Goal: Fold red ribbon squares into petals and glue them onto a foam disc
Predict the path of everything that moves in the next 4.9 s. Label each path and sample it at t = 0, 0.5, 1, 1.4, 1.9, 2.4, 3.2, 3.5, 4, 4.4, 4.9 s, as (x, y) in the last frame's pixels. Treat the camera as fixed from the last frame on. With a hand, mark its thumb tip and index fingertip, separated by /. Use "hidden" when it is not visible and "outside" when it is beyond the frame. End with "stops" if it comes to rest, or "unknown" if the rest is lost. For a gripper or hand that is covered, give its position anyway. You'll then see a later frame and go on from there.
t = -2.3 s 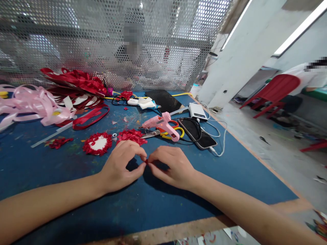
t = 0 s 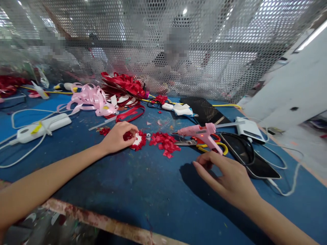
left hand: (136, 137)/(138, 133) (136, 134)/(132, 123) (130, 125)/(129, 119) (132, 128)/(130, 122) (133, 130)/(132, 125) (133, 130)/(137, 121) (136, 136)/(134, 122) (136, 136)/(133, 121) (134, 132)/(133, 120) (134, 132)/(131, 117) (132, 130)/(132, 116)
right hand: (197, 160)/(202, 167) (194, 162)/(199, 169) (193, 162)/(197, 169) stops

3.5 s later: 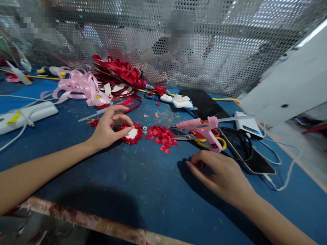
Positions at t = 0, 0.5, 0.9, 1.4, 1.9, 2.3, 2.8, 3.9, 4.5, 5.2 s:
left hand: (131, 129)/(128, 111) (129, 124)/(128, 110) (129, 124)/(125, 106) (126, 122)/(127, 105) (122, 126)/(128, 106) (128, 124)/(131, 114) (114, 124)/(141, 119) (126, 134)/(169, 153) (128, 141)/(171, 160) (128, 139)/(172, 161)
right hand: (190, 160)/(194, 166) (191, 160)/(194, 167) (191, 160)/(194, 167) (191, 160)/(194, 167) (190, 160)/(194, 168) (190, 161)/(194, 168) (191, 161)/(192, 164) (183, 171)/(179, 178) (178, 177)/(173, 180) (184, 176)/(179, 182)

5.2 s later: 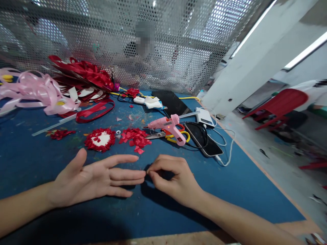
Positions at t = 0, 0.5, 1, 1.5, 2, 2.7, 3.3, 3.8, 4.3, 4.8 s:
white foam disc with red petals: (100, 140) (100, 140) (100, 140) (100, 140) (100, 140) (100, 140) (100, 140) (100, 140) (100, 140) (93, 125)
left hand: (85, 146)/(138, 159) (87, 146)/(138, 159) (87, 154)/(139, 160) (94, 155)/(144, 175) (97, 164)/(145, 180) unknown
right hand: (152, 171)/(148, 178) (150, 175)/(143, 177) (150, 173)/(147, 178) (150, 174)/(146, 176) (148, 177)/(144, 180) (149, 175)/(146, 178) (154, 167)/(151, 173) (157, 167)/(161, 179) (150, 169)/(164, 183) (151, 168)/(165, 183)

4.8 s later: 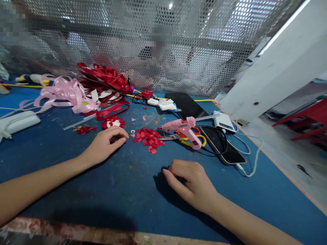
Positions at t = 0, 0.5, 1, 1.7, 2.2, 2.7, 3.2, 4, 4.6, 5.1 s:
pink hot glue gun: (183, 127) (183, 127) (185, 122) (183, 123) (188, 136) (197, 161) (178, 172) (172, 170) stops
left hand: (127, 137)/(128, 137) (137, 136)/(135, 139) (141, 139)/(134, 137) (139, 140)/(137, 138) (137, 141)/(135, 139) (141, 142)/(140, 142) (140, 141)/(140, 141) (141, 142)/(141, 142) stops
right hand: (165, 169)/(180, 186) (185, 146)/(194, 162) (192, 129)/(193, 126) (193, 131)/(193, 129) unknown

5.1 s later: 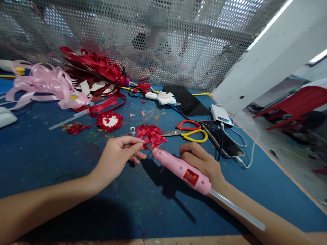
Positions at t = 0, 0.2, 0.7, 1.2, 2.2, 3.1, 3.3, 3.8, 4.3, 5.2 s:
pink hot glue gun: (182, 170) (182, 170) (182, 153) (179, 140) (179, 137) stops
small red ribbon piece: (145, 146) (145, 146) (146, 148) (153, 163) (158, 172) (159, 173) (158, 173) (158, 175) (157, 180) hidden
left hand: (144, 144)/(145, 144) (145, 144)/(145, 143) (146, 144)/(146, 146) (151, 158)/(155, 159) (154, 169)/(160, 171) (156, 172)/(161, 164) (155, 171)/(160, 162) (151, 172)/(163, 166) (152, 175)/(164, 171) (122, 121)/(116, 105)
right hand: (182, 158)/(180, 167) (181, 158)/(181, 166) (181, 150)/(184, 154) (187, 151)/(182, 142) (163, 170)/(161, 172) (164, 173)/(162, 175) (163, 173)/(162, 175) (162, 174)/(161, 178) (168, 168)/(169, 173) (185, 159)/(185, 165)

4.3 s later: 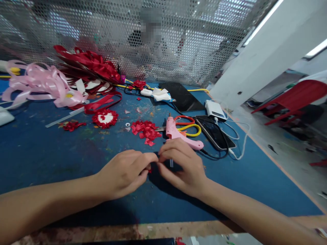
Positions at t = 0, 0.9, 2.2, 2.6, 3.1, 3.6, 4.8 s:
small red ribbon piece: hidden hidden hidden hidden (135, 129) (135, 128) (137, 140)
left hand: (146, 167)/(156, 162) (117, 117)/(110, 101) (132, 145)/(141, 129) (133, 156)/(144, 129) (133, 133)/(133, 126) (131, 133)/(132, 132) (134, 138)/(134, 140)
right hand: (160, 159)/(160, 163) (176, 150)/(175, 154) (170, 158)/(167, 163) (169, 159)/(167, 164) (175, 141)/(176, 144) (178, 135)/(179, 139) (178, 137)/(180, 141)

